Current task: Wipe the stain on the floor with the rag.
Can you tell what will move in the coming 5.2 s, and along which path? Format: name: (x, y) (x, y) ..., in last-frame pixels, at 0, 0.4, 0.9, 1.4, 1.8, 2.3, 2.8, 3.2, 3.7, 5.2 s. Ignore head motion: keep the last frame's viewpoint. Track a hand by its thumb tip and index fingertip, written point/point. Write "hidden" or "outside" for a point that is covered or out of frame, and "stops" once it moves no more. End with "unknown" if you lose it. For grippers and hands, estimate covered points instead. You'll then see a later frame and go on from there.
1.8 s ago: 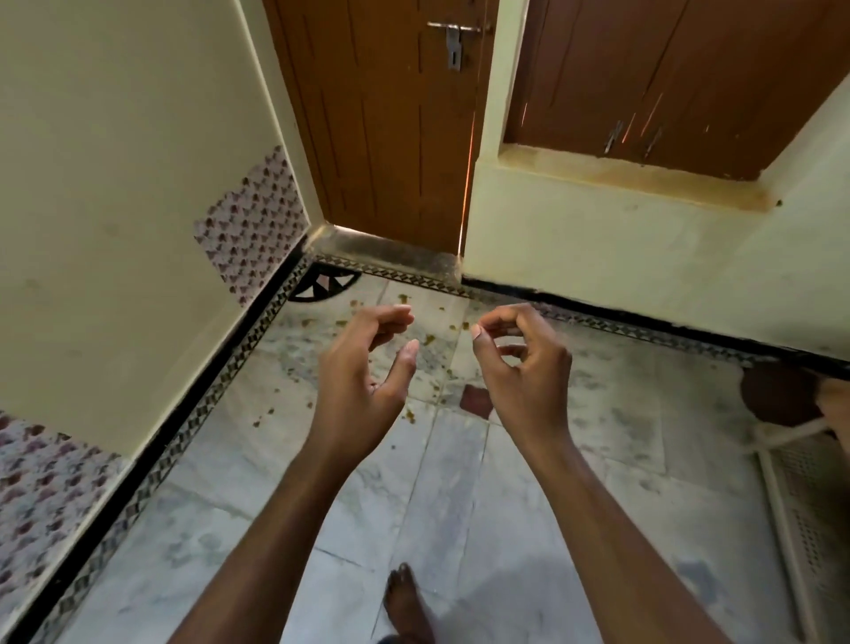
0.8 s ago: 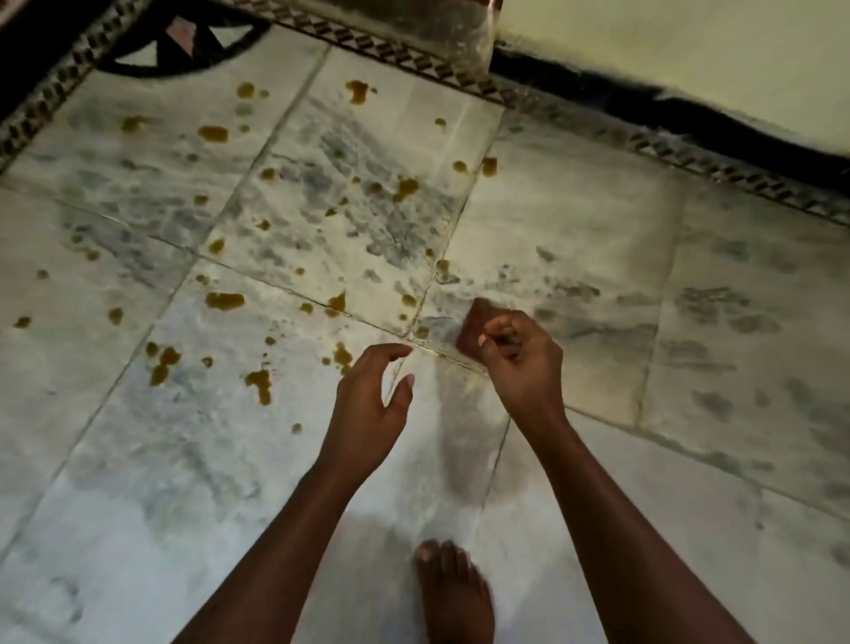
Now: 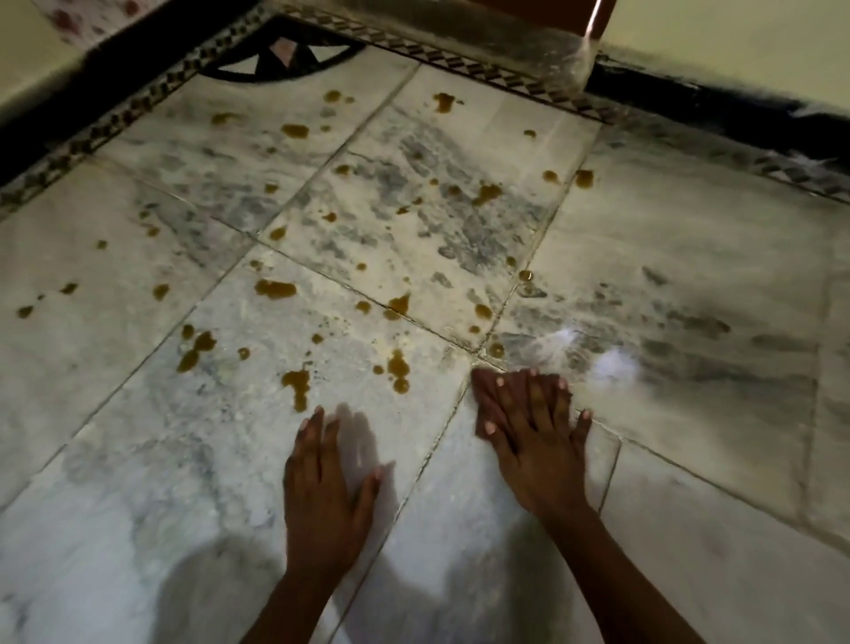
dark red rag: (519, 404) (450, 361) (386, 373) (362, 356) (363, 353) (313, 359) (294, 358) (195, 405) (189, 383) (173, 355)
left hand: (376, 464)/(333, 419) (300, 489)/(247, 457) (296, 489)/(243, 458) (286, 488)/(244, 458) (141, 435)/(100, 419) (124, 457)/(87, 447) (87, 421)/(58, 407) (76, 424)/(51, 411) stops
right hand: (494, 423)/(510, 377) (412, 385)/(430, 343) (350, 403)/(364, 354) (325, 388)/(342, 340) (332, 375)/(353, 332) (282, 392)/(304, 338) (270, 396)/(286, 338) (204, 450)/(179, 395) (177, 427)/(181, 366) (158, 389)/(168, 334)

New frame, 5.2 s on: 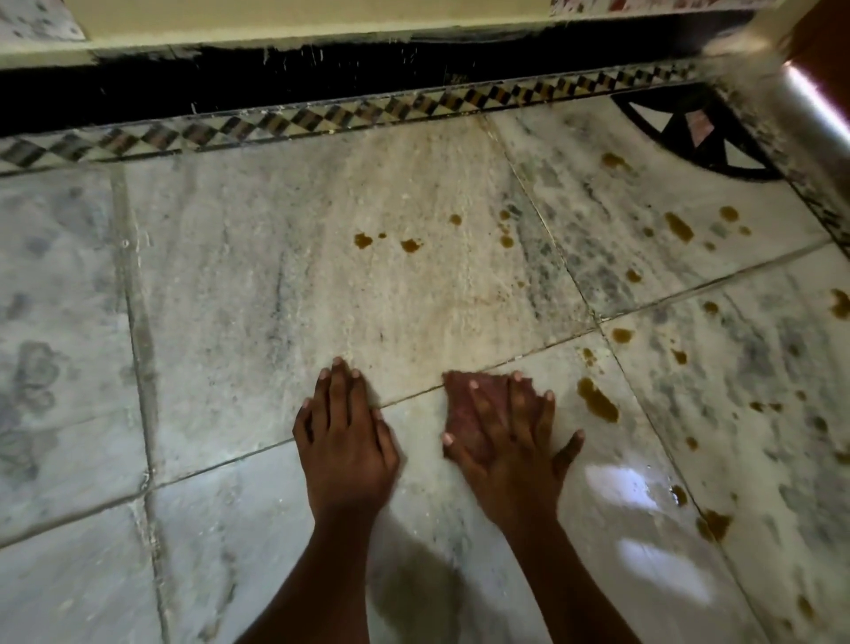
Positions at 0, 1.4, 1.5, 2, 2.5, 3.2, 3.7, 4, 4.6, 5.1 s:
dark red rag: (493, 416) (470, 355) (456, 329) (457, 303) (438, 283) (409, 271) (418, 258) (375, 234) (380, 236) (359, 204)
left hand: (373, 416)/(347, 375) (284, 309)/(260, 272) (287, 308)/(266, 273) (286, 306)/(265, 270) (284, 306)/(263, 268) (286, 309)/(265, 273) stops
right hand: (454, 435)/(489, 380) (426, 345)/(445, 315) (414, 323)/(432, 294) (418, 292)/(446, 267) (394, 271)/(427, 246) (377, 281)/(378, 247) (385, 265)/(392, 233) (336, 236)/(344, 210) (348, 246)/(348, 216) (324, 214)/(324, 185)

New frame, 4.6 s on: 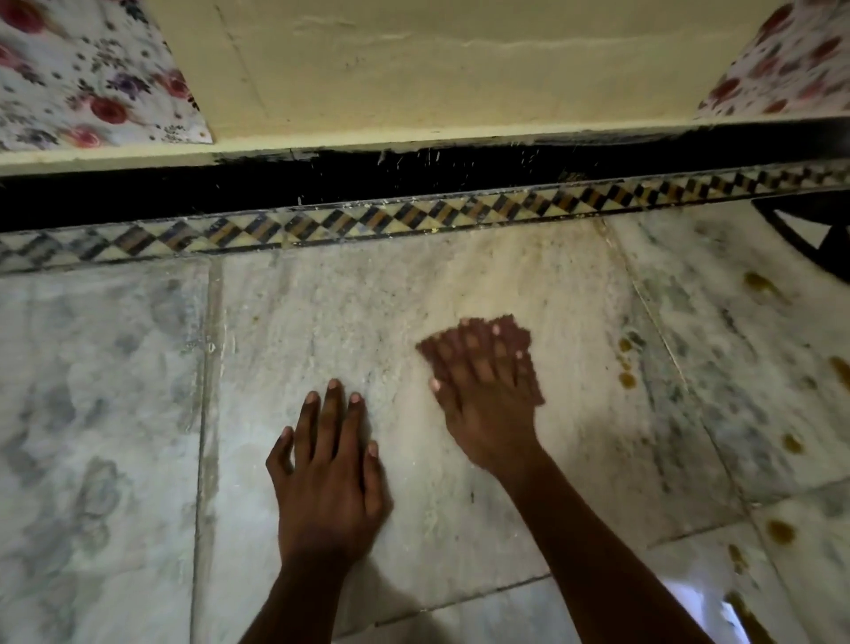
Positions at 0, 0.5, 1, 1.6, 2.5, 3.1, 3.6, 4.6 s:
dark red rag: (481, 365) (459, 320) (475, 263) (522, 270) (628, 380) (640, 376) (641, 414) (641, 338)
left hand: (365, 448)/(349, 397) (364, 450)/(348, 398) (367, 447)/(350, 396) (365, 447)/(348, 396) (365, 447)/(348, 396) (366, 447)/(349, 396) (368, 463)/(356, 413) (514, 385)/(503, 341)
right hand: (444, 375)/(446, 335) (420, 330)/(422, 294) (437, 253)/(450, 227) (484, 255)/(503, 231) (589, 363)/(612, 345) (592, 354)/(618, 331) (588, 394)/(608, 362) (598, 325)/(605, 300)

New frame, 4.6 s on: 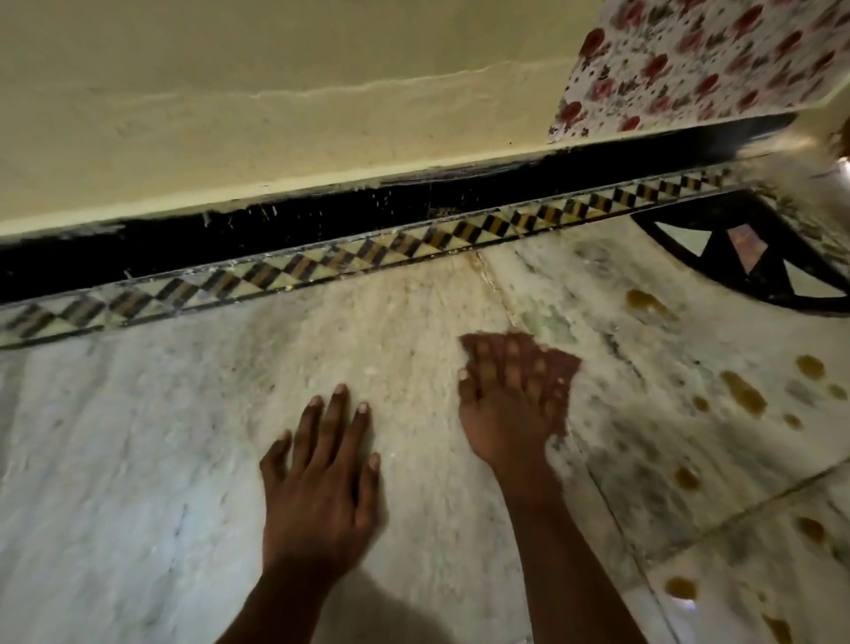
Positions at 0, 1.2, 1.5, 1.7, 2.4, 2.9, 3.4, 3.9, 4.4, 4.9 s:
dark red rag: (518, 380) (492, 365) (464, 332) (517, 418) (496, 423) (532, 525) (568, 608) (638, 635) (583, 616) (588, 637)
left hand: (368, 460)/(360, 407) (365, 458)/(357, 406) (365, 458)/(357, 405) (365, 457)/(356, 403) (369, 458)/(358, 402) (373, 470)/(362, 409) outside/(437, 581) outside/(435, 572) (452, 643)/(437, 567) (454, 640)/(436, 564)
right hand: (470, 372)/(482, 340) (453, 366)/(460, 331) (425, 323)/(438, 288) (480, 416)/(487, 379) (445, 411)/(455, 374) (489, 513)/(493, 464) (524, 636)/(508, 568) outside/(589, 591) (587, 628)/(555, 582) (564, 618)/(564, 557)

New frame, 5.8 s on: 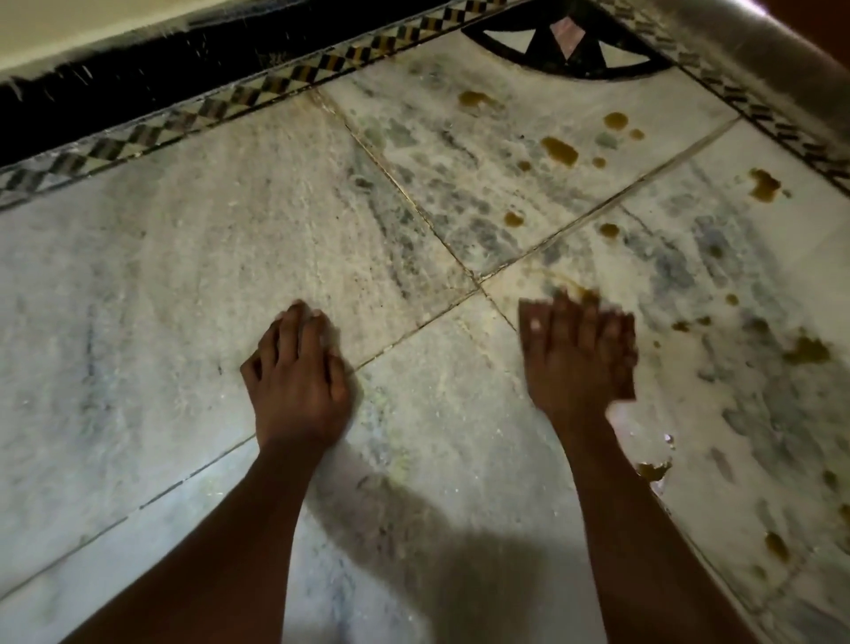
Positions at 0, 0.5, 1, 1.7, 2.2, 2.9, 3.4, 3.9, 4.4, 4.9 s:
dark red rag: (578, 351) (564, 370) (622, 455) (645, 500) (695, 561) (752, 565) (796, 527) (739, 451) (762, 437) (719, 415)
left hand: (333, 361)/(314, 321) (337, 367)/(318, 325) (490, 390)/(488, 343) (525, 401)/(513, 352) (530, 401)/(515, 355) (523, 405)/(511, 355) stops
right hand: (541, 321)/(567, 293) (527, 347)/(548, 318) (587, 428)/(609, 387) (599, 495)/(618, 443) (639, 551)/(661, 497) (708, 521)/(757, 491) (755, 488)/(798, 462) (706, 427)/(740, 398) (737, 411)/(763, 388) (684, 393)/(720, 366)

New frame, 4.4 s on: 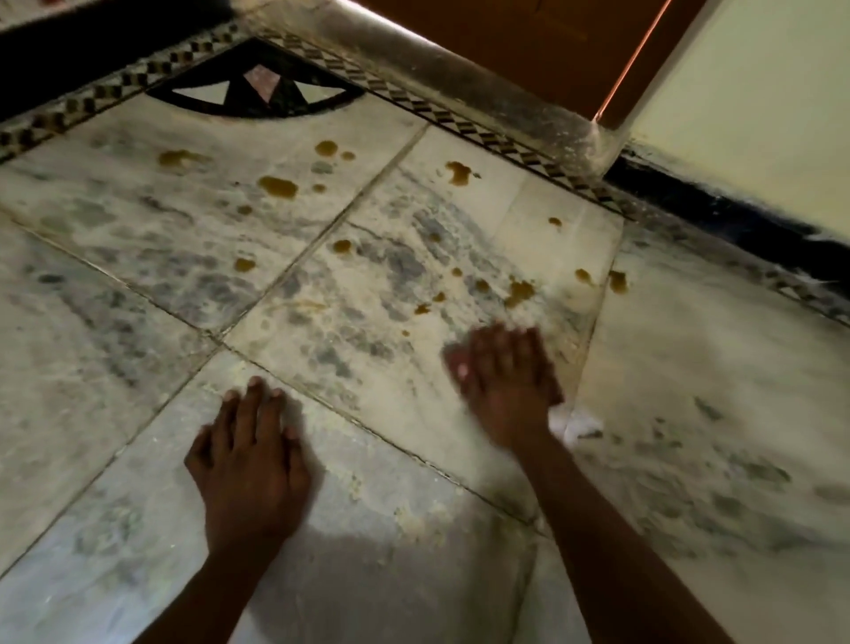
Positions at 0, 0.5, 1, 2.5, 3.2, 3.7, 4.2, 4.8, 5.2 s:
dark red rag: (502, 373) (468, 370) (434, 341) (301, 317) (335, 263) (282, 238) (243, 218) (197, 197) (226, 228)
left hand: (288, 441)/(269, 400) (287, 439)/(269, 397) (289, 436)/(273, 396) (186, 352)/(157, 319) stops
right hand: (476, 362)/(493, 333) (433, 364)/(460, 328) (398, 335)/(419, 300) (268, 331)/(283, 289) (297, 247)/(331, 223) (240, 232)/(261, 204) (201, 211)/(221, 187) (149, 193)/(169, 167) (185, 230)/(198, 202)

